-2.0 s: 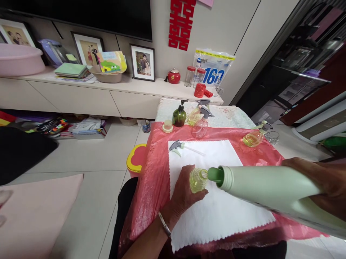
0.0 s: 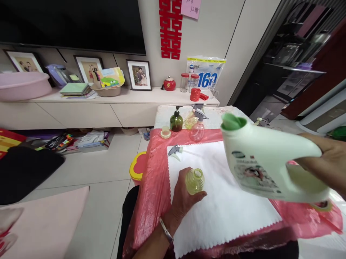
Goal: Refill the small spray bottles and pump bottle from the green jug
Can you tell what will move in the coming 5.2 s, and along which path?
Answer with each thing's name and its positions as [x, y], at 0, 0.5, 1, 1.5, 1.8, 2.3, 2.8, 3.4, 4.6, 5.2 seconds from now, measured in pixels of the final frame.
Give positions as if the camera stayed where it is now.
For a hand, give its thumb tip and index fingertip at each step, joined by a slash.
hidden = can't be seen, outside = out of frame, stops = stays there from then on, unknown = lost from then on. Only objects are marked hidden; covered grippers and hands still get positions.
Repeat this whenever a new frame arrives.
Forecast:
large pale green jug: [268, 162] [234, 139] [229, 143] [233, 143] stops
yellow ribbed spray bottle: [195, 181] [191, 177] [187, 175] [191, 180] [190, 181] [188, 181] [193, 180] stops
grey spray head with green trigger: [175, 151] [175, 151] [175, 151] [175, 151] [175, 151] [189, 131] [264, 142] [212, 166] [201, 164] [204, 163]
left hand: [206, 194]/[189, 170] [201, 187]/[185, 168] [189, 177]/[181, 164] [201, 188]/[186, 169] [198, 186]/[185, 169] [195, 183]/[183, 168] [201, 187]/[188, 168] [206, 193]/[190, 168] [205, 191]/[191, 169] [204, 191]/[190, 169]
right hand: [293, 157]/[287, 144] [250, 140]/[250, 146] [240, 149]/[242, 152] [213, 160]/[213, 158] [178, 152]/[182, 148] [190, 133]/[193, 133] [246, 143]/[240, 144] [203, 171]/[198, 162] [203, 173]/[199, 164] [201, 175]/[200, 164]

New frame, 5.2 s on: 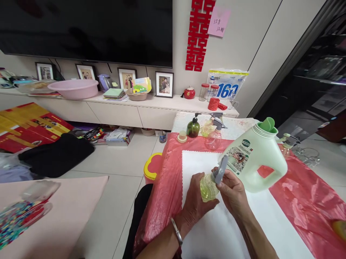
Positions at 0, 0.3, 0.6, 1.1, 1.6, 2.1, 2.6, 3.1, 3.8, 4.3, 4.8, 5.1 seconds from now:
yellow ribbed spray bottle: [209, 187] [208, 187] [207, 188] [207, 188] [207, 188] [207, 187] [207, 187] [206, 188] [208, 189] [225, 186] [312, 197] [318, 184]
grey spray head with green trigger: [221, 170] [220, 170] [220, 170] [221, 170] [220, 169] [220, 171] [221, 171] [220, 177] [222, 180] [257, 175] outside outside
left hand: [217, 201]/[204, 176] [217, 200]/[203, 175] [220, 199]/[207, 175] [218, 197]/[205, 175] [218, 197]/[206, 175] [221, 198]/[211, 179] [220, 197]/[210, 178] [214, 200]/[205, 176] [215, 203]/[207, 175] [220, 208]/[204, 174] [208, 195]/[211, 184] [209, 196]/[211, 187]
right hand: [217, 182]/[216, 171] [220, 178]/[213, 169] [212, 181]/[215, 175] [216, 180]/[213, 171] [218, 180]/[212, 170] [214, 180]/[211, 172] [214, 182]/[208, 169] [215, 184]/[209, 173] [218, 183]/[214, 170] [240, 178]/[238, 167] outside outside

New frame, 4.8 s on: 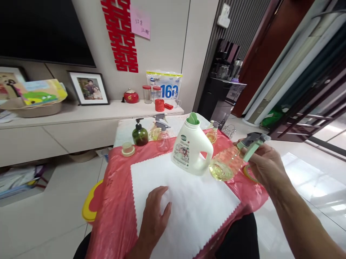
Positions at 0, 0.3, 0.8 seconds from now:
yellow ribbed spray bottle: [226, 165] [231, 151] [223, 144]
grey spray head with green trigger: [254, 142] [244, 138] [230, 131]
right hand: [239, 150]/[240, 145] [241, 136]/[241, 137] [227, 130]/[228, 132]

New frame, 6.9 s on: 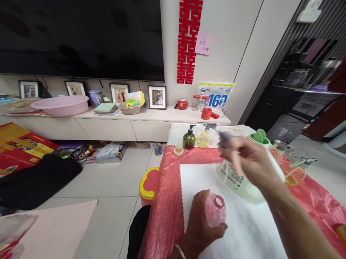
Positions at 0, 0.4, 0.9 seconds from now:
grey spray head with pink trigger: [227, 140] [193, 171] [191, 172]
right hand: [223, 152]/[221, 145] [196, 172]/[200, 171] [282, 181]/[288, 172]

